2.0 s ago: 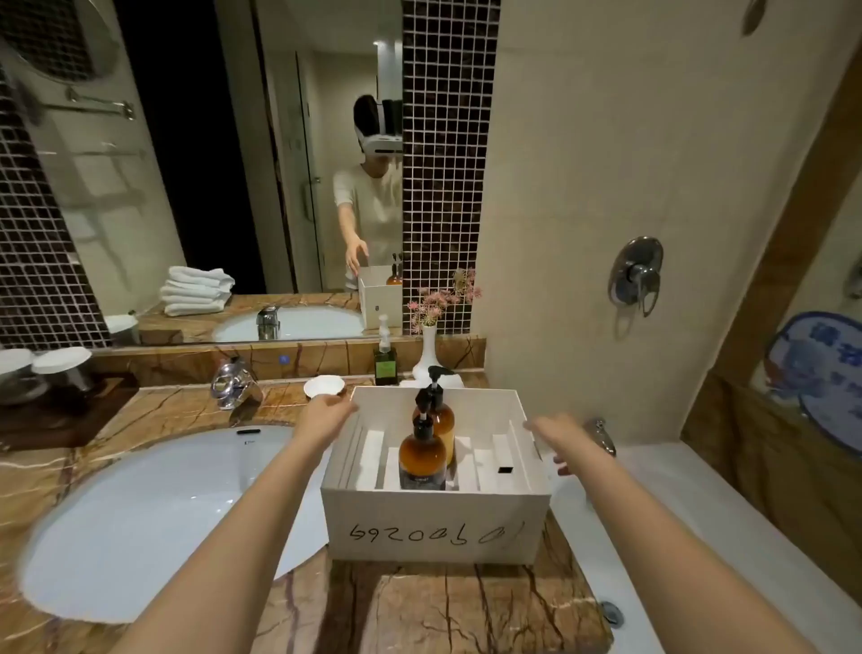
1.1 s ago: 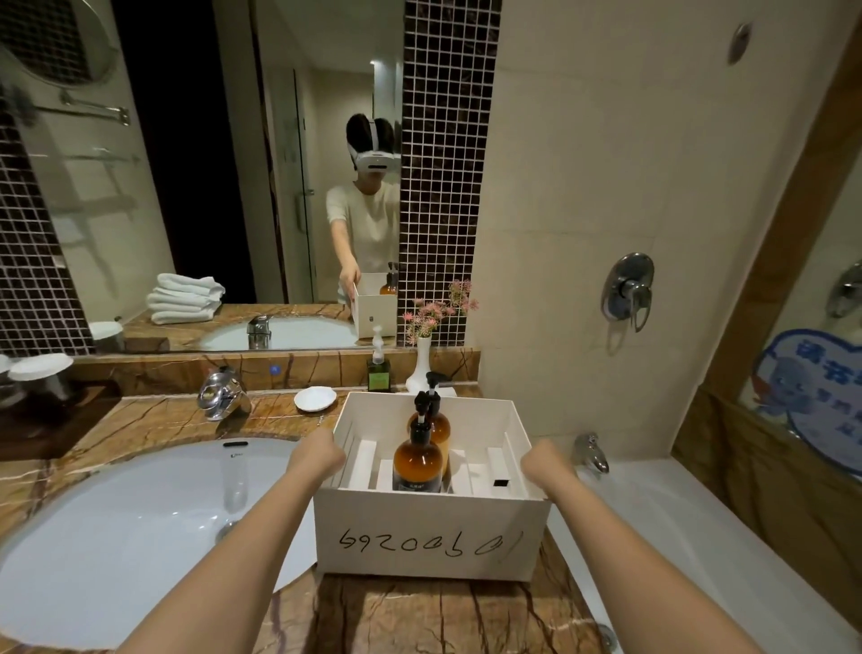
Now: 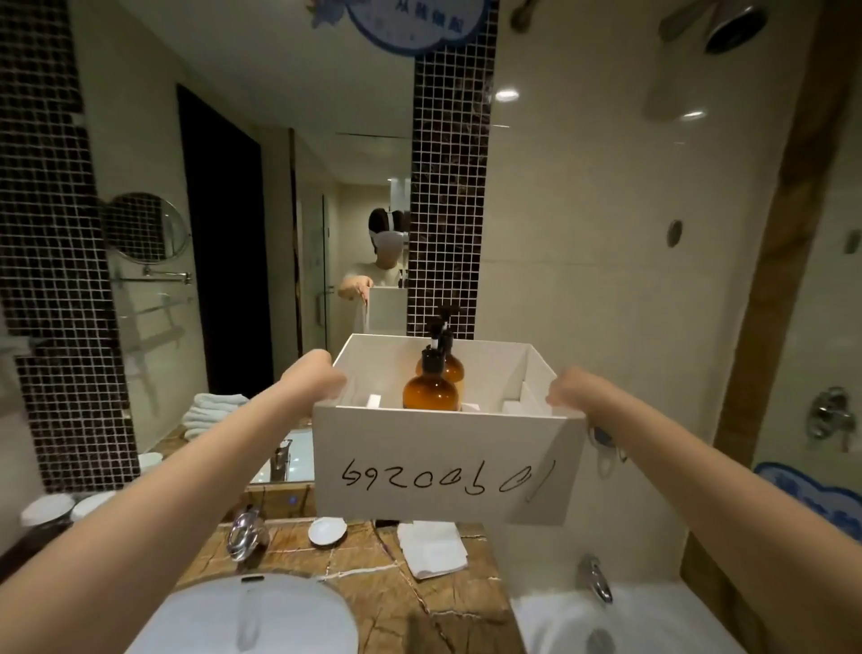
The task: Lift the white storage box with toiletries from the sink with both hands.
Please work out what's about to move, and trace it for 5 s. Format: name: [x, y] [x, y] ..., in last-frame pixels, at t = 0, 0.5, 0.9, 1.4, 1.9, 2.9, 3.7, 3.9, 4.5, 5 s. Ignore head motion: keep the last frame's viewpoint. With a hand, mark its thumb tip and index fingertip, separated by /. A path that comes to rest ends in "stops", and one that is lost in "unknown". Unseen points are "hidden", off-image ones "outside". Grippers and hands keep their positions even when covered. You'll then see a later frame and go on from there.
white storage box: [446, 429] [512, 443] [630, 476] outside hidden hidden hidden hidden hidden hidden
amber pump bottle with black label: [431, 396] [494, 403] [611, 429] outside hidden hidden hidden hidden hidden hidden
amber pump bottle with yellow label: [448, 371] [514, 378] [639, 407] outside hidden hidden hidden hidden hidden hidden
left hand: [327, 387]/[331, 386] [386, 390]/[391, 384] [493, 406]/[498, 401] [693, 428]/[700, 418] outside unknown
right hand: [553, 399]/[553, 401] [636, 413]/[632, 414] [799, 462]/[805, 462] outside unknown

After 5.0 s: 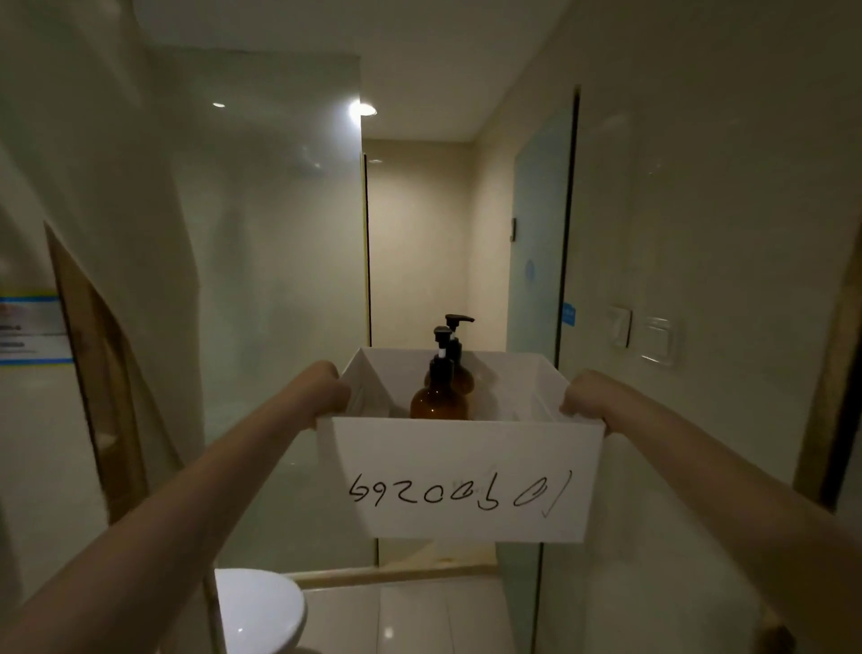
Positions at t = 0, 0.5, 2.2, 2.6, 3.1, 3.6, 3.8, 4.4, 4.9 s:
white storage box: [458, 444] [447, 389] [435, 314] [437, 309] [434, 304] [426, 299] [419, 293] [383, 293] [344, 294]
amber pump bottle with black label: [439, 405] [434, 361] [431, 302] [433, 298] [431, 295] [422, 290] [415, 285] [379, 285] [339, 285]
amber pump bottle with yellow label: [459, 382] [448, 347] [438, 296] [440, 293] [437, 290] [427, 286] [420, 281] [383, 281] [342, 282]
left hand: [337, 402]/[342, 395] [365, 363]/[368, 361] [397, 304]/[399, 302] [401, 299]/[404, 298] [403, 295]/[405, 294] [396, 290]/[399, 289] [390, 287]/[393, 286] [357, 288]/[359, 287] [322, 289]/[325, 288]
right hand: [565, 413]/[566, 409] [521, 365]/[524, 363] [473, 305]/[473, 306] [473, 302]/[474, 303] [466, 297]/[468, 298] [454, 292]/[454, 293] [445, 286]/[445, 287] [404, 284]/[402, 285] [360, 285]/[357, 286]

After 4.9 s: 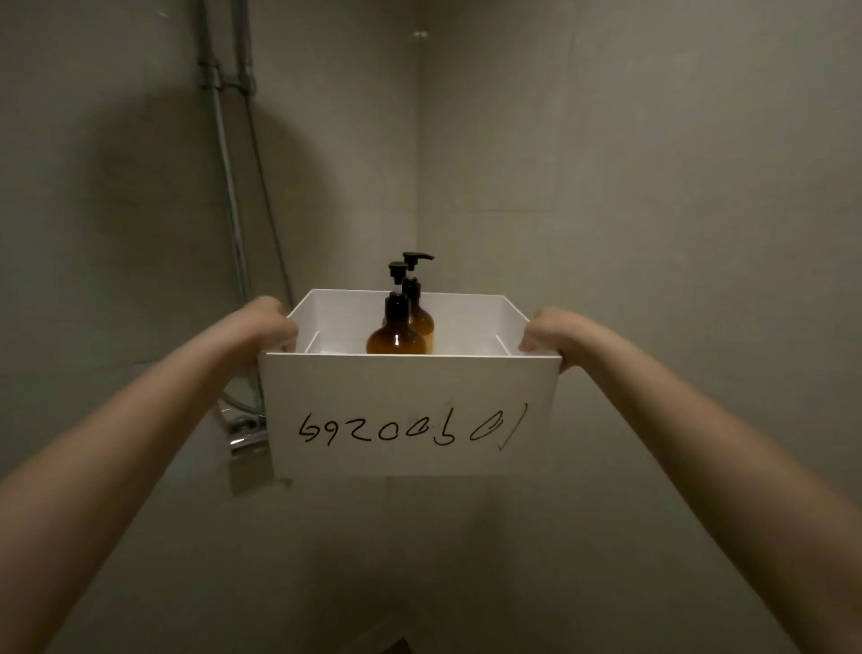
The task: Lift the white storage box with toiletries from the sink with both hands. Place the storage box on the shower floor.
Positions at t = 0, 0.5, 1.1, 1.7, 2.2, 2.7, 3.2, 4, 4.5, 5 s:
white storage box: [409, 382] [331, 374] [305, 436] [303, 531] [317, 619] outside outside outside outside outside
amber pump bottle with black label: [395, 340] [313, 342] [287, 416] [288, 524] [305, 619] outside outside outside outside outside
amber pump bottle with yellow label: [419, 325] [326, 326] [289, 393] [291, 492] [306, 582] [315, 650] outside outside outside outside
left hand: [278, 348]/[287, 345] [189, 369]/[197, 363] [169, 464]/[167, 460] [187, 573]/[200, 565] outside outside outside outside outside outside
right hand: [530, 350]/[524, 349] [416, 334]/[413, 329] [376, 384]/[370, 383] [368, 478]/[366, 475] [376, 561]/[370, 561] [378, 627]/[373, 625] outside outside outside outside

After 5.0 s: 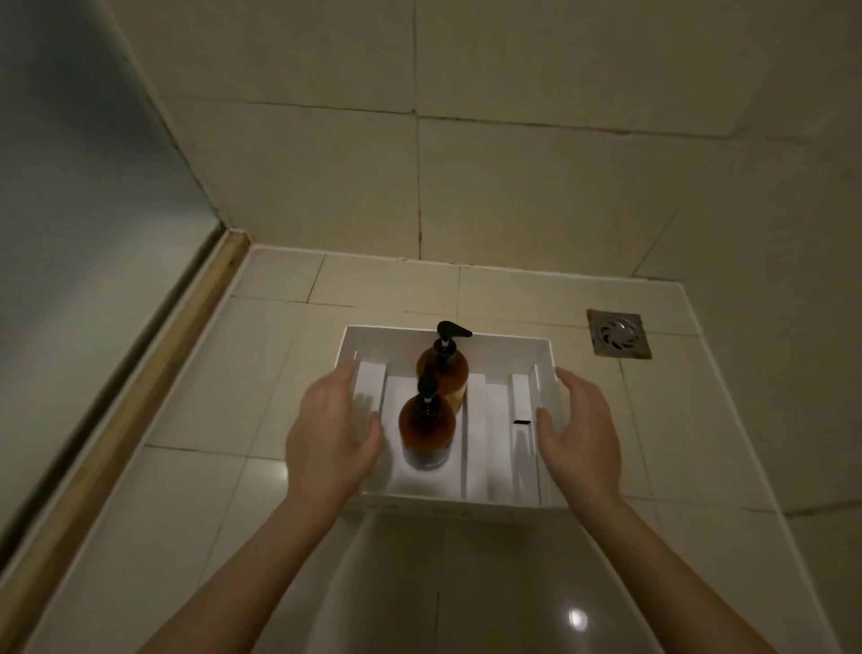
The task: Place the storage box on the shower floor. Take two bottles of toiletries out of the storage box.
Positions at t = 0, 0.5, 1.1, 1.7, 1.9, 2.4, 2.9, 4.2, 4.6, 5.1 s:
amber pump bottle with black label: [427, 427] [426, 423] [400, 421] [403, 422] [396, 413] [378, 250] outside hidden hidden hidden
amber pump bottle with yellow label: [444, 376] [444, 376] [442, 377] [443, 393] [444, 389] [500, 237] outside hidden hidden hidden
left hand: [379, 413]/[354, 363] [446, 434]/[430, 410] [416, 434]/[401, 410] [420, 437]/[400, 403] [413, 439]/[392, 383] [399, 257]/[363, 188] outside unknown
right hand: [538, 406]/[559, 369] [496, 408]/[492, 377] [422, 402]/[449, 352] [424, 423]/[444, 369] [425, 421]/[448, 365] [477, 277]/[512, 204] outside unknown

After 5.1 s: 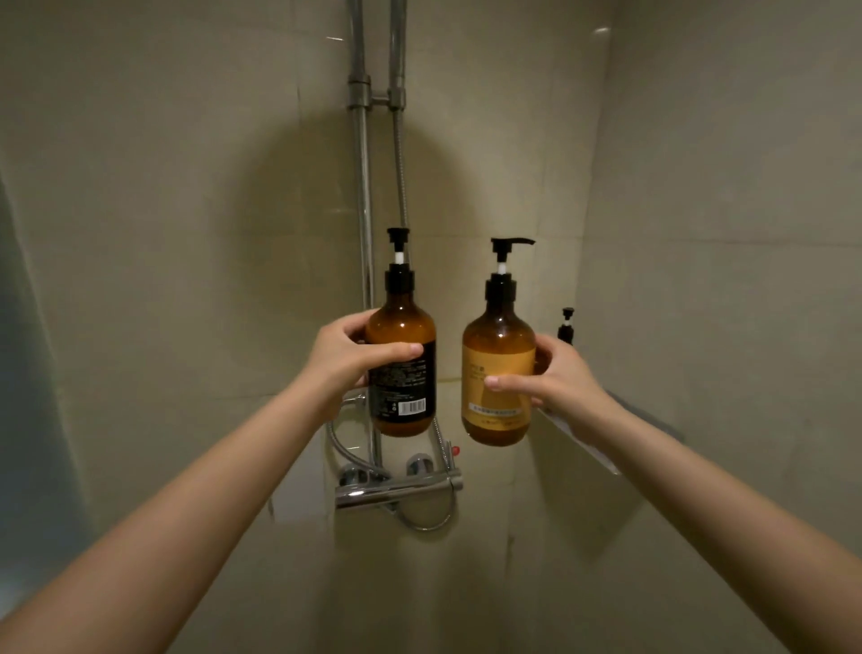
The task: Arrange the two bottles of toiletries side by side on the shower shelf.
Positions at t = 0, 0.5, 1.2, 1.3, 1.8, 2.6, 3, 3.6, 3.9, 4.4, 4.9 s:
amber pump bottle with black label: [401, 361] [509, 324] [598, 353] [598, 358] [601, 392] stops
amber pump bottle with yellow label: [497, 369] [603, 334] [666, 365] [659, 372] [635, 401] [634, 411] stops
amber pump bottle with white label: [564, 337] [564, 337] [564, 337] [564, 337] [564, 337] [564, 337] [514, 335] [523, 339] [528, 345] [531, 349] [539, 354]
left hand: [420, 354]/[405, 319] [526, 312]/[512, 287] [614, 346]/[599, 324] [612, 351]/[596, 331] [608, 382]/[592, 355] [598, 380]/[589, 354] [558, 349]/[558, 330] [567, 348]/[572, 347] stops
right hand: [483, 380]/[496, 336] [587, 338]/[607, 308] [645, 370]/[674, 343] [637, 376]/[667, 351] [611, 402]/[653, 386] [609, 413]/[655, 393] [609, 413]/[657, 395] [608, 411]/[656, 394] [609, 411]/[661, 391] [615, 395]/[659, 380] [618, 395]/[657, 377]

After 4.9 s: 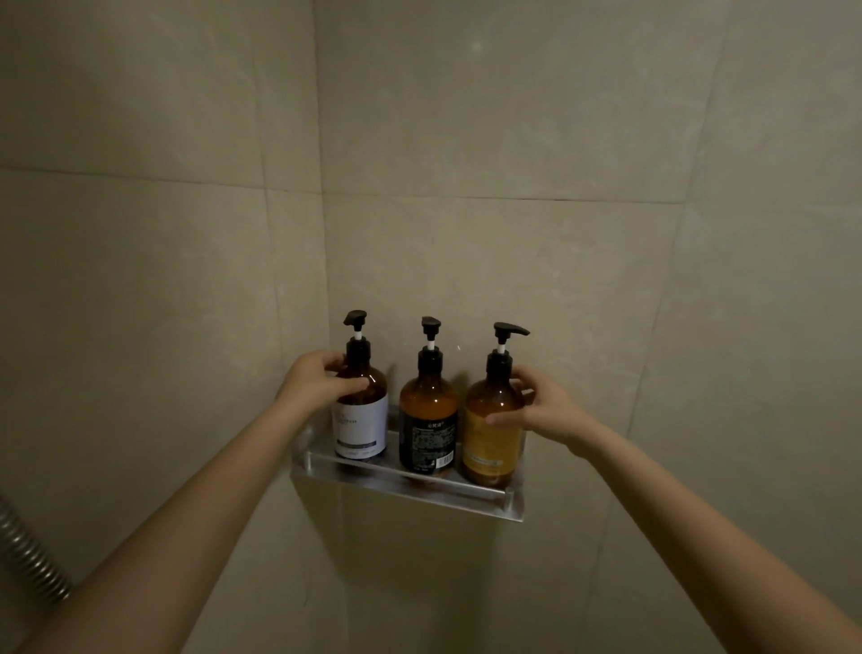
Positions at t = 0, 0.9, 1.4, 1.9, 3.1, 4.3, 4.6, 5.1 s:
left hand: [366, 381]/[347, 356] [367, 383]/[352, 359] [359, 381]/[351, 358] [355, 356]/[332, 346] [425, 406]/[416, 377] [426, 402]/[416, 359] [428, 402]/[423, 357] [433, 409]/[423, 363]

